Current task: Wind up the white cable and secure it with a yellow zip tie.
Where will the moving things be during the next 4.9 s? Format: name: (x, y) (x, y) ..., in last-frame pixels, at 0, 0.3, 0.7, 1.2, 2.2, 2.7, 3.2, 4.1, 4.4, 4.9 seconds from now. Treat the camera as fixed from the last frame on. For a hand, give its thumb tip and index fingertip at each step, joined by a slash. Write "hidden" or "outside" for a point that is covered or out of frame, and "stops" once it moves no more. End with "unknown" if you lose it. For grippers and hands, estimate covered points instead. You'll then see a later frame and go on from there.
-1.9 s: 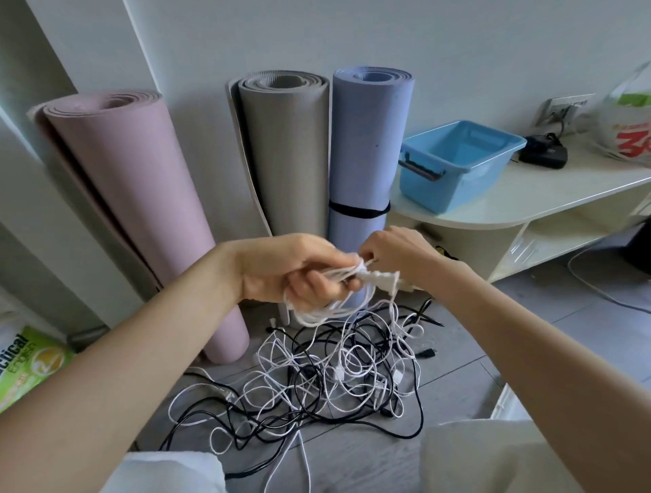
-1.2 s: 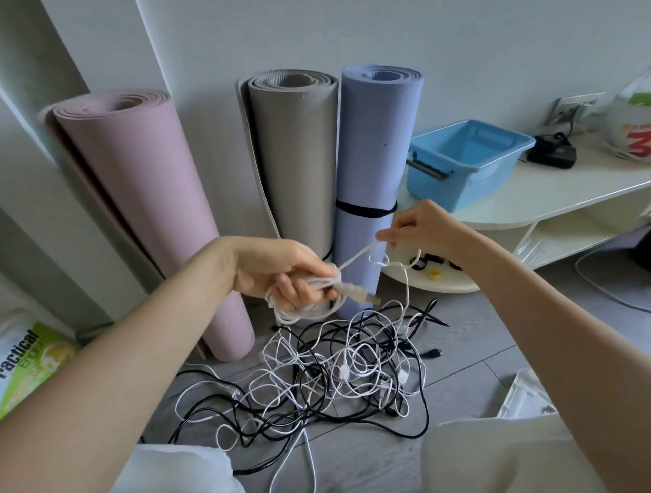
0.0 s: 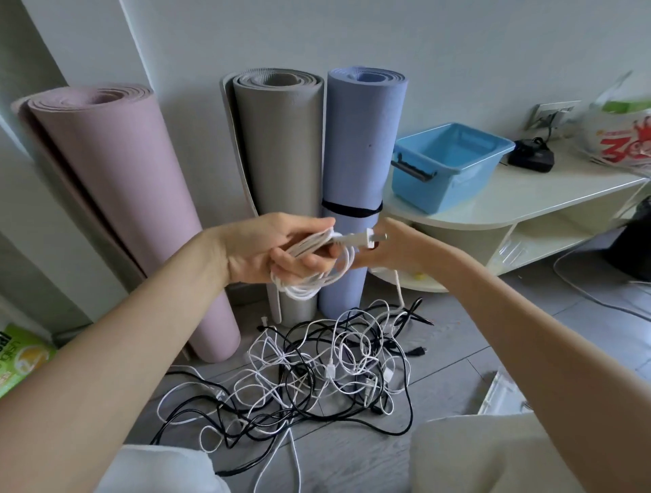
white cable with plug: (310, 264) (286, 285) (286, 241) (262, 197) (287, 175) (289, 205) (283, 271) (289, 187) (322, 242) (298, 283)
left hand: (346, 230)/(336, 262) (322, 256)/(315, 296) (294, 216)/(310, 226) (241, 166)/(267, 174) (263, 142)/(288, 134) (295, 156)/(319, 176) (321, 239)/(312, 279) (273, 143)/(286, 152) (344, 194)/(349, 226) (323, 232)/(322, 290)
right hand: (339, 267)/(375, 263) (350, 250)/(395, 242) (330, 261)/(328, 264) (342, 232)/(334, 229) (328, 202)/(309, 219) (335, 243)/(330, 245) (355, 231)/(392, 237) (318, 271)/(356, 294) (340, 255)/(394, 255) (371, 205)/(391, 224)

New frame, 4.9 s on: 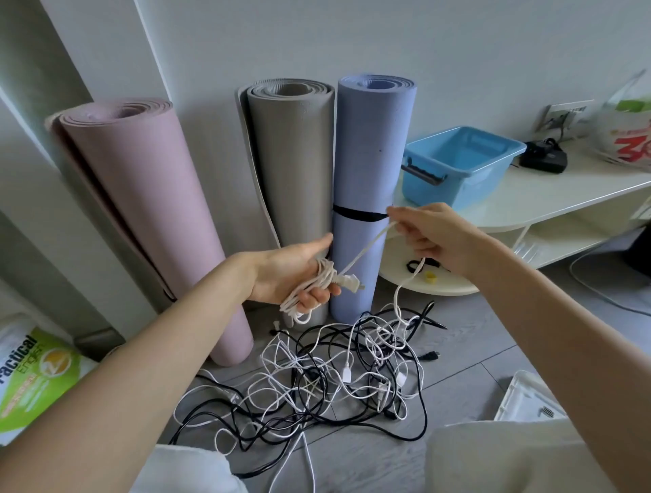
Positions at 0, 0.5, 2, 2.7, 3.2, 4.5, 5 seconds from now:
white cable with plug: (312, 287) (304, 259) (283, 247) (337, 273) (295, 295) (330, 263) (301, 249)
left hand: (337, 236)/(336, 294) (307, 202)/(328, 257) (271, 202)/(298, 236) (367, 221)/(370, 283) (336, 266)/(321, 302) (345, 222)/(359, 253) (294, 210)/(327, 228)
right hand: (383, 210)/(404, 228) (386, 196)/(357, 198) (392, 211)/(404, 227) (367, 279)/(395, 282) (392, 242)/(416, 251) (402, 211)/(390, 222) (379, 188)/(367, 210)

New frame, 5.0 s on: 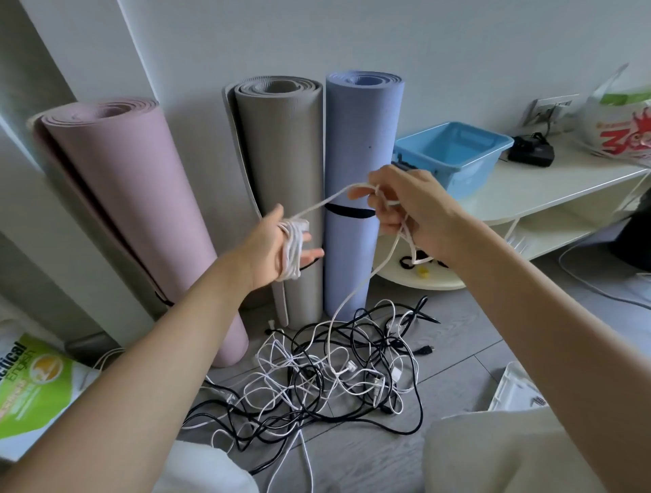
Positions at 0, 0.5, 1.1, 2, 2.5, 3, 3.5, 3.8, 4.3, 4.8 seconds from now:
white cable with plug: (292, 247) (273, 184) (253, 224) (290, 162) (333, 218) (281, 297) (247, 236) (245, 193) (294, 291) (245, 243)
left hand: (284, 208)/(318, 226) (252, 142)/(275, 142) (252, 187)/(252, 196) (276, 108)/(303, 115) (343, 163)/(375, 203) (321, 274)/(307, 313) (238, 204)/(262, 213) (214, 171)/(242, 163) (337, 259)/(320, 293) (222, 212)/(247, 216)
right hand: (368, 184)/(357, 207) (329, 254)/(320, 276) (338, 214)/(344, 226) (324, 251)/(339, 253) (302, 266)/(325, 280) (364, 241)/(392, 243) (369, 202)/(404, 201) (338, 268)/(368, 277) (366, 241)/(417, 228) (364, 196)/(401, 211)

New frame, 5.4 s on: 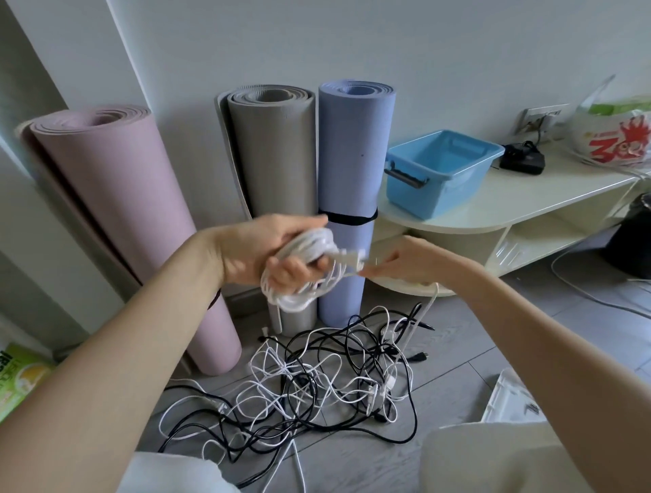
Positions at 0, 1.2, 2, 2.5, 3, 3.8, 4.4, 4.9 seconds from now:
white cable with plug: (301, 266) (301, 265) (284, 231) (331, 234) (339, 256) (386, 280) (392, 292) (383, 300)
left hand: (338, 223)/(333, 267) (312, 192)/(324, 265) (268, 175)/(284, 198) (352, 200)/(331, 217) (363, 230)/(346, 237) (387, 257)/(376, 260) (397, 267)/(399, 271) (385, 277)/(390, 283)
right hand: (354, 272)/(401, 269) (333, 301)/(373, 295) (313, 280)/(296, 282) (341, 250)/(344, 241) (349, 201)/(316, 222) (400, 273)/(392, 278) (396, 289)/(387, 289) (415, 287)/(410, 277)

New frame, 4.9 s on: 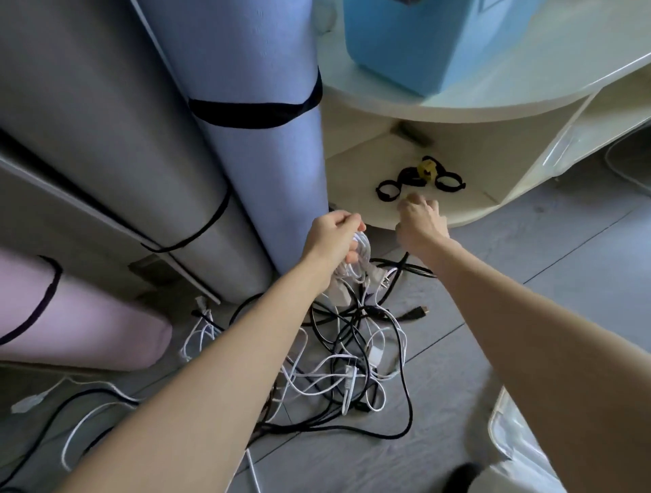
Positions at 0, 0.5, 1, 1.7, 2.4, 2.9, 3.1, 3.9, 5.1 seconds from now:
white cable with plug: (354, 260) (330, 265) (342, 279) (12, 404) outside outside outside outside outside
yellow cable tie: (405, 214) (399, 216) (394, 218) (155, 336) hidden hidden (85, 356) hidden hidden
left hand: (356, 219)/(363, 231) (336, 226)/(340, 238) (367, 241)/(356, 253) (71, 310)/(4, 342) (12, 343)/outside outside/(3, 357) outside unknown
right hand: (409, 223)/(402, 206) (422, 216)/(412, 194) (399, 209)/(393, 207) unknown

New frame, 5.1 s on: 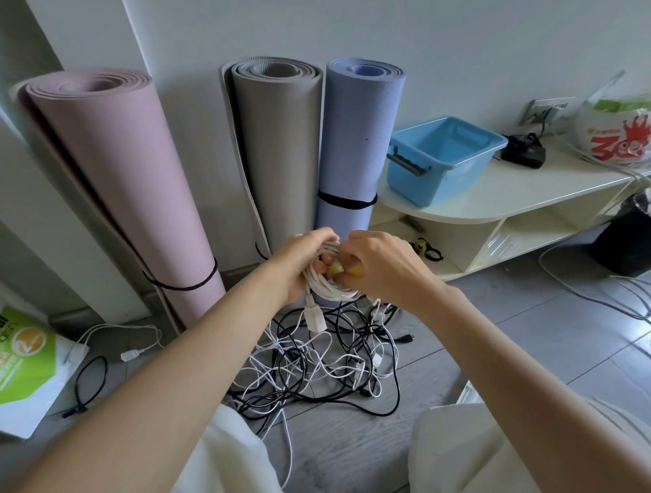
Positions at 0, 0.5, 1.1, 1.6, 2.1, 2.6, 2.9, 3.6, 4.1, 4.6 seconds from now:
white cable with plug: (331, 276) (342, 287) (332, 279) (337, 281) (351, 272) (359, 279) (349, 264) (351, 258) (354, 255) (360, 258)
yellow cable tie: (346, 268) (347, 262) (349, 255) (351, 252) (362, 247) (373, 257) (355, 238) (353, 234) (359, 227) hidden
left hand: (339, 240)/(336, 248) (368, 252)/(346, 264) (342, 246)/(346, 254) (344, 249)/(343, 258) (363, 241)/(360, 253) (374, 268)/(370, 248) (359, 247)/(356, 240) (355, 240)/(354, 242) (357, 222)/(363, 235) (366, 217)/(375, 233)
right hand: (333, 272)/(345, 265) (337, 269)/(352, 243) (348, 245)/(352, 246) (352, 238)/(358, 244) (352, 236)/(356, 244) (359, 255)/(360, 259) (353, 228)/(344, 250) (345, 257)/(346, 231) (347, 238)/(355, 234) (362, 220)/(370, 238)

